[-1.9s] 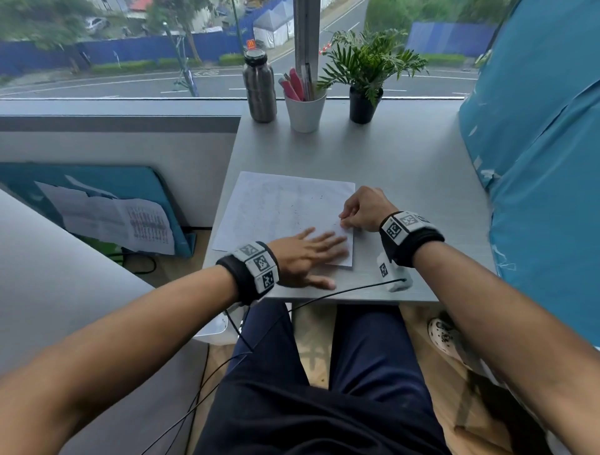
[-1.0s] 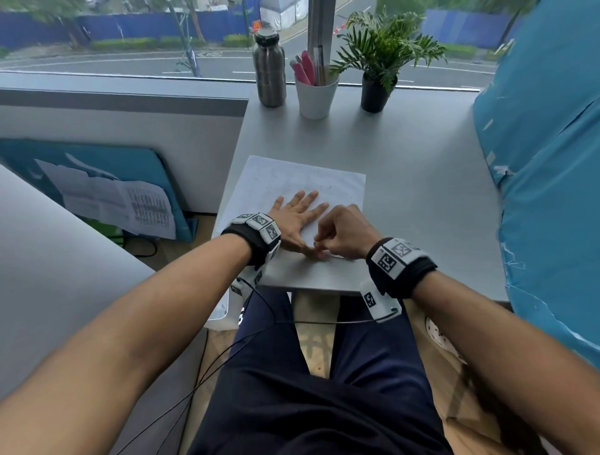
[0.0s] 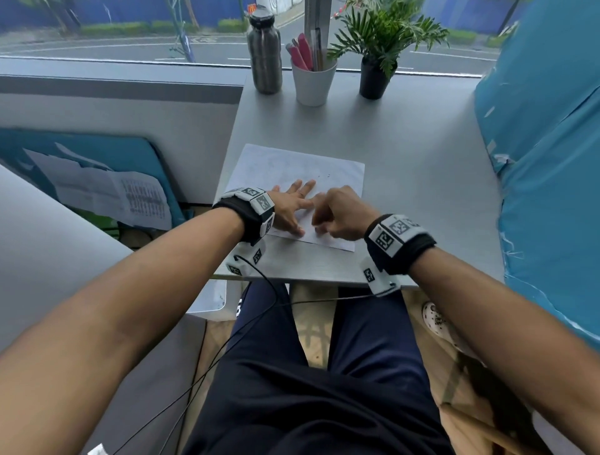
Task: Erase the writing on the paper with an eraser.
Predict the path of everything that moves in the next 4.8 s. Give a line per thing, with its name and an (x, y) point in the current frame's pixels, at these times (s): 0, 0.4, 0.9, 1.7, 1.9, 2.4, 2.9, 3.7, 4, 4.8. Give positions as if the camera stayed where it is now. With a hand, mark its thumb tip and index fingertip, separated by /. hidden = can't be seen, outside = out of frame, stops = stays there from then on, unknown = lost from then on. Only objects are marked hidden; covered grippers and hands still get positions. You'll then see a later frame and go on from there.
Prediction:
small white eraser: hidden hidden hidden (328, 198) (326, 228) (342, 205) (343, 205) (333, 221) (337, 223) (313, 222)
left hand: (302, 236)/(320, 196) (301, 235)/(321, 196) (301, 236)/(320, 196) (299, 236)/(323, 194) (299, 236)/(324, 193) (318, 224)/(309, 189) (328, 251)/(326, 211) (327, 245)/(326, 195) (329, 244)/(327, 196) (305, 243)/(311, 192)
right hand: (319, 228)/(316, 227) (325, 225)/(320, 222) (325, 218)/(320, 215) (329, 203)/(329, 199) (329, 228)/(327, 225) (346, 202)/(342, 202) (348, 203)/(342, 201) (333, 218)/(336, 220) (337, 222)/(339, 223) (315, 223)/(315, 224)

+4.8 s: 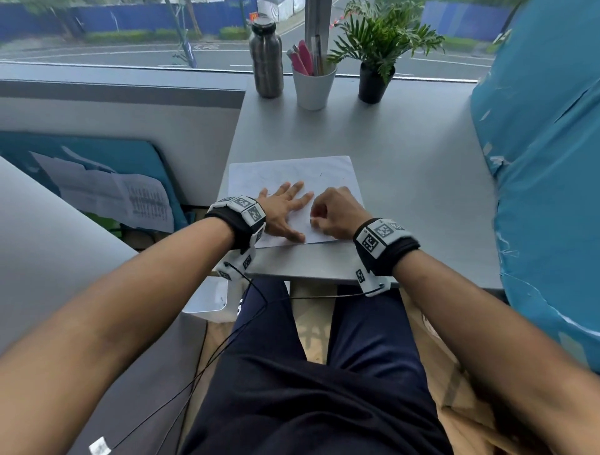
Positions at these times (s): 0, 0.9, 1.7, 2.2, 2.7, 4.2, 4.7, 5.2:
small white eraser: (313, 221) (308, 236) (306, 233) (309, 220) (312, 206) (302, 220) (312, 203) (309, 195)
left hand: (305, 242)/(311, 193) (304, 243)/(311, 192) (303, 247)/(311, 191) (302, 248)/(312, 193) (303, 248)/(313, 189) (302, 246)/(306, 179) stops
right hand: (315, 222)/(315, 223) (311, 233)/(313, 235) (309, 230)/(311, 231) (310, 219)/(313, 220) (314, 206)/(318, 207) (307, 218)/(310, 218) (312, 203)/(315, 203) (309, 196)/(313, 195)

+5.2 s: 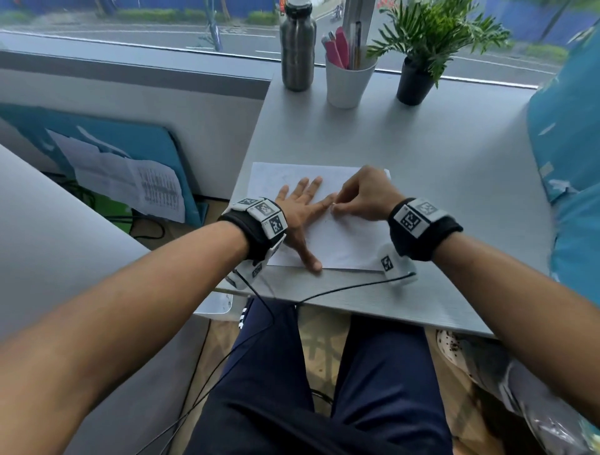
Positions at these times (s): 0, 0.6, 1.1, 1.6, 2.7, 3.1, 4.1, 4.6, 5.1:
small white eraser: (334, 208) (326, 215) (350, 191) (364, 212) (336, 198) (330, 210) (325, 192) (324, 211) (327, 196)
left hand: (317, 272)/(334, 191) (316, 272)/(331, 189) (317, 271)/(329, 190) (341, 253)/(342, 201) (325, 254)/(324, 180) (325, 254)/(325, 179) (325, 254)/(320, 176) stops
right hand: (334, 209)/(338, 209) (330, 215)/(335, 217) (349, 193)/(352, 192) (364, 215)/(367, 214) (336, 198)/(336, 198) (330, 210)/(330, 210) (326, 193)/(326, 190) (324, 211)/(323, 206) (328, 196)/(329, 197)

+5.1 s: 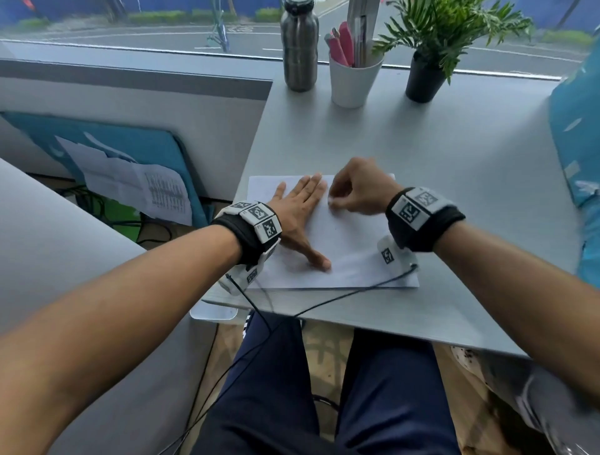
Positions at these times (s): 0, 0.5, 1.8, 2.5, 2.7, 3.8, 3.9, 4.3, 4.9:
small white eraser: (331, 203) (351, 211) (323, 194) (334, 202) (325, 183) (362, 202) (363, 202) (363, 202) (333, 184)
left hand: (328, 266)/(323, 181) (329, 266)/(324, 181) (349, 244)/(311, 173) (348, 242)/(310, 173) (348, 242)/(312, 173) (351, 266)/(354, 208) (345, 265)/(355, 214) (340, 258)/(354, 207) (326, 243)/(307, 174)
right hand: (333, 203)/(334, 203) (355, 211)/(355, 210) (324, 195)/(323, 189) (335, 202)/(331, 197) (326, 182)/(324, 176) (366, 206)/(364, 203) (365, 206)/(364, 204) (364, 206)/(363, 202) (330, 182)/(337, 180)

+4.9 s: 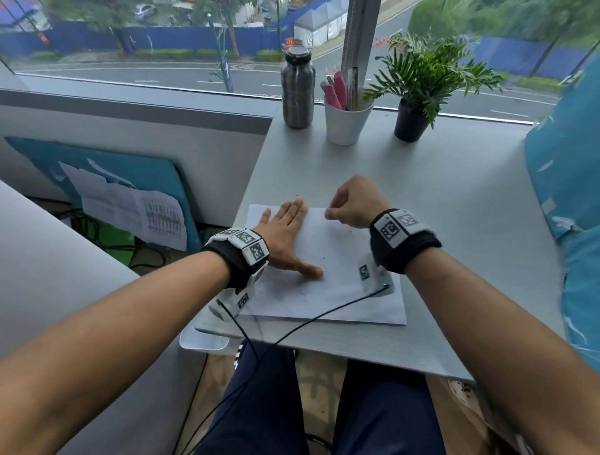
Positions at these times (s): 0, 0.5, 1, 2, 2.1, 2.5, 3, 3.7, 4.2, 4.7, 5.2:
small white eraser: (327, 215) (351, 214) (309, 215) (301, 219) (303, 217) (301, 222) (301, 226) (313, 214) (310, 221) stops
left hand: (320, 272)/(303, 205) (321, 270)/(303, 204) (304, 291)/(292, 209) (305, 295)/(291, 208) (305, 295)/(291, 208) (303, 296)/(296, 208) (304, 297)/(296, 208) (304, 296)/(300, 208) stops
right hand: (325, 214)/(331, 211) (349, 217)/(357, 214) (307, 214)/(310, 211) (300, 215)/(303, 212) (302, 213)/(306, 210) (301, 216)/(304, 214) (303, 221)/(305, 219) (311, 213)/(314, 211) (309, 220)/(311, 219) (310, 221)/(313, 220) (313, 222)/(316, 221)

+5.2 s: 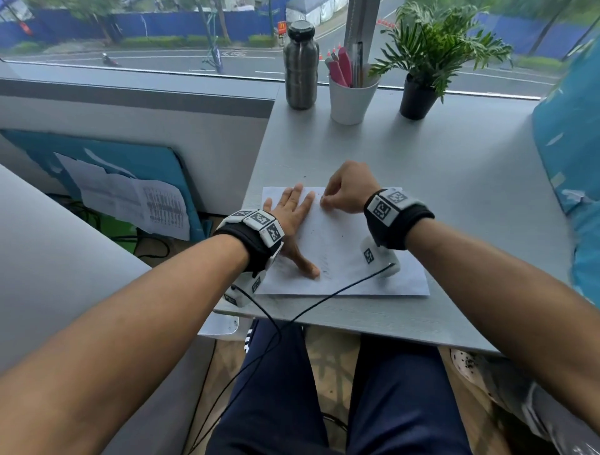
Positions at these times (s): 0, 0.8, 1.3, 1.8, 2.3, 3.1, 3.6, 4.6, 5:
small white eraser: (323, 203) (321, 209) (324, 210) (324, 214) (322, 222) (328, 216) (328, 220) (330, 227) (319, 248)
right hand: (323, 202)/(326, 200) (321, 209)/(323, 207) (323, 210)/(325, 208) (322, 215)/(326, 213) (320, 223)/(322, 218) (325, 218)/(327, 214) (325, 222)/(327, 218) (327, 232)/(328, 226) (320, 247)/(321, 242)

